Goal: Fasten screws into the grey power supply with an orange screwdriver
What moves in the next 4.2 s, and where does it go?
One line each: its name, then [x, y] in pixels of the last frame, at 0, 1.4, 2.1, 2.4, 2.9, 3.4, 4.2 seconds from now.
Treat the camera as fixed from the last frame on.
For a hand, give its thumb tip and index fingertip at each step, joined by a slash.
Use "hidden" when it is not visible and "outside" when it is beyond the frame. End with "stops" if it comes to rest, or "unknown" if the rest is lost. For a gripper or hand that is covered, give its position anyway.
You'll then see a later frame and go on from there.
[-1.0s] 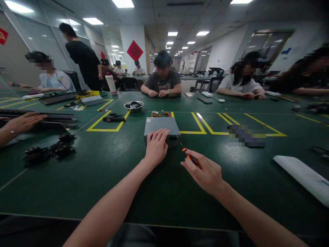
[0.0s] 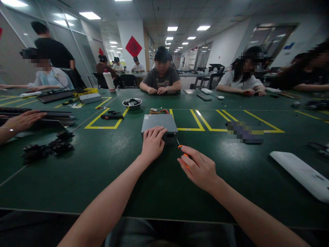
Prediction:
orange and black screwdriver: [184, 153] [187, 152] [192, 151] [191, 150] [184, 151] [183, 152] [183, 157]
left hand: [161, 139]/[167, 131] [163, 140]/[168, 131] [161, 141]/[165, 139] stops
right hand: [183, 162]/[180, 159] [185, 156]/[187, 154] [190, 154]/[192, 150] [189, 154]/[192, 149] [183, 159]/[181, 157] [179, 161]/[181, 156] [180, 166]/[186, 158]

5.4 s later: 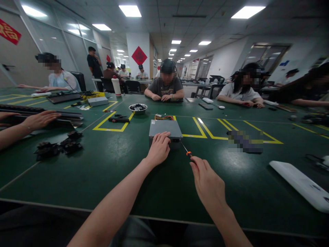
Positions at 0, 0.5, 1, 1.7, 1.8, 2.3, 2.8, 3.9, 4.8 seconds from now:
orange and black screwdriver: [191, 158] [192, 156] [190, 157] [190, 156] [191, 156] [188, 160] [191, 158] [183, 159] [178, 161]
left hand: [168, 145]/[171, 144] [168, 145]/[171, 144] [168, 145]/[171, 144] [168, 145]/[171, 144] [168, 145]/[171, 144] [169, 149]/[178, 143] [170, 149]/[180, 142] [168, 151]/[177, 146] [164, 145]/[169, 142]
right hand: [191, 166]/[191, 160] [195, 165]/[192, 157] [192, 169]/[189, 160] [190, 166]/[184, 157] [191, 164]/[190, 157] [187, 167]/[186, 160] [195, 163]/[192, 160] [185, 164]/[183, 159] [175, 168]/[178, 161]

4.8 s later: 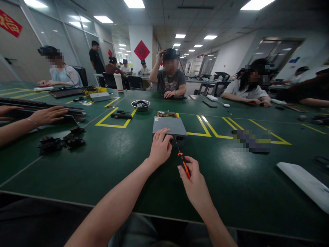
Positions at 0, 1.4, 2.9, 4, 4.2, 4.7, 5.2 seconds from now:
left hand: [168, 143]/[173, 140] [172, 140]/[174, 139] [171, 141]/[177, 133] [171, 141]/[176, 133] [171, 141]/[176, 133] [170, 137]/[173, 138] [171, 134]/[176, 139]
right hand: [180, 167]/[183, 159] [182, 155]/[178, 158] [180, 158]/[180, 160] [182, 158]/[177, 161] [182, 158]/[177, 161] [183, 159]/[179, 161] [183, 159]/[180, 161]

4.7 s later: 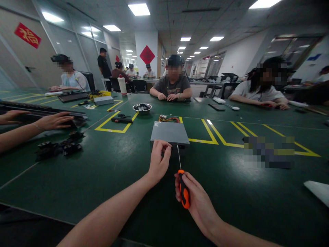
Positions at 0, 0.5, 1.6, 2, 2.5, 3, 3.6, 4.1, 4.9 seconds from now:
orange and black screwdriver: [182, 180] [183, 180] [222, 158] [219, 161] [227, 192] [220, 196] [219, 200] [219, 201] [225, 204]
small silver screw: hidden hidden hidden hidden hidden hidden [190, 181] [191, 178] [197, 177]
left hand: [168, 147]/[171, 148] [170, 143]/[175, 149] [190, 178]/[184, 172] [188, 178]/[187, 175] [189, 182]/[188, 175] [186, 178]/[191, 173] [186, 177]/[189, 177] [186, 179]/[190, 177] [189, 180]/[190, 175]
right hand: [183, 175]/[178, 176] [183, 175]/[178, 176] [222, 155]/[218, 156] [219, 156]/[212, 159] [228, 198]/[221, 189] [225, 200]/[218, 192] [226, 206]/[218, 197] [226, 209]/[218, 199] [231, 212]/[224, 203]

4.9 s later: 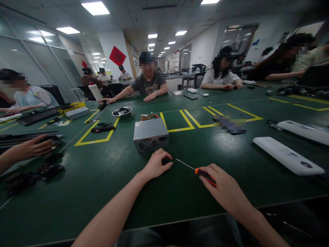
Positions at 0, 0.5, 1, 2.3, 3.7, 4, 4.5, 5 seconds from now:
orange and black screwdriver: [199, 172] [197, 154] [195, 165] [194, 169] [179, 181] [180, 179] [173, 169] [170, 171]
small silver screw: [177, 159] [180, 132] [179, 137] [172, 150] [167, 147] [170, 147] [161, 141] [158, 145]
left hand: [171, 164]/[172, 160] [168, 152]/[169, 152] [173, 147]/[178, 149] [171, 146]/[173, 152] [166, 145]/[171, 148] [168, 147]/[171, 149] [149, 138]/[156, 151] [149, 139]/[152, 134]
right hand: [203, 177]/[199, 172] [198, 158]/[195, 154] [194, 164]/[190, 163] [195, 173]/[192, 169] [177, 179]/[174, 176] [178, 177]/[175, 175] [170, 167]/[169, 166] [169, 167]/[167, 167]

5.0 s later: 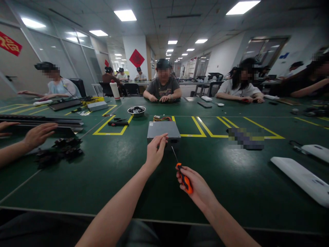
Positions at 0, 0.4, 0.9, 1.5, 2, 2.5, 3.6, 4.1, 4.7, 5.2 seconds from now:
orange and black screwdriver: [181, 172] [179, 167] [177, 164] [174, 164] [175, 164] [175, 163] [175, 164] [175, 163] stops
right hand: [181, 169]/[179, 168] [177, 164]/[176, 164] [176, 161]/[174, 161] [174, 162]/[171, 161] [174, 162]/[172, 161] [174, 159]/[173, 160] [174, 161]/[175, 160] [173, 160]/[174, 159] [173, 160]/[171, 159] [173, 159]/[172, 157]

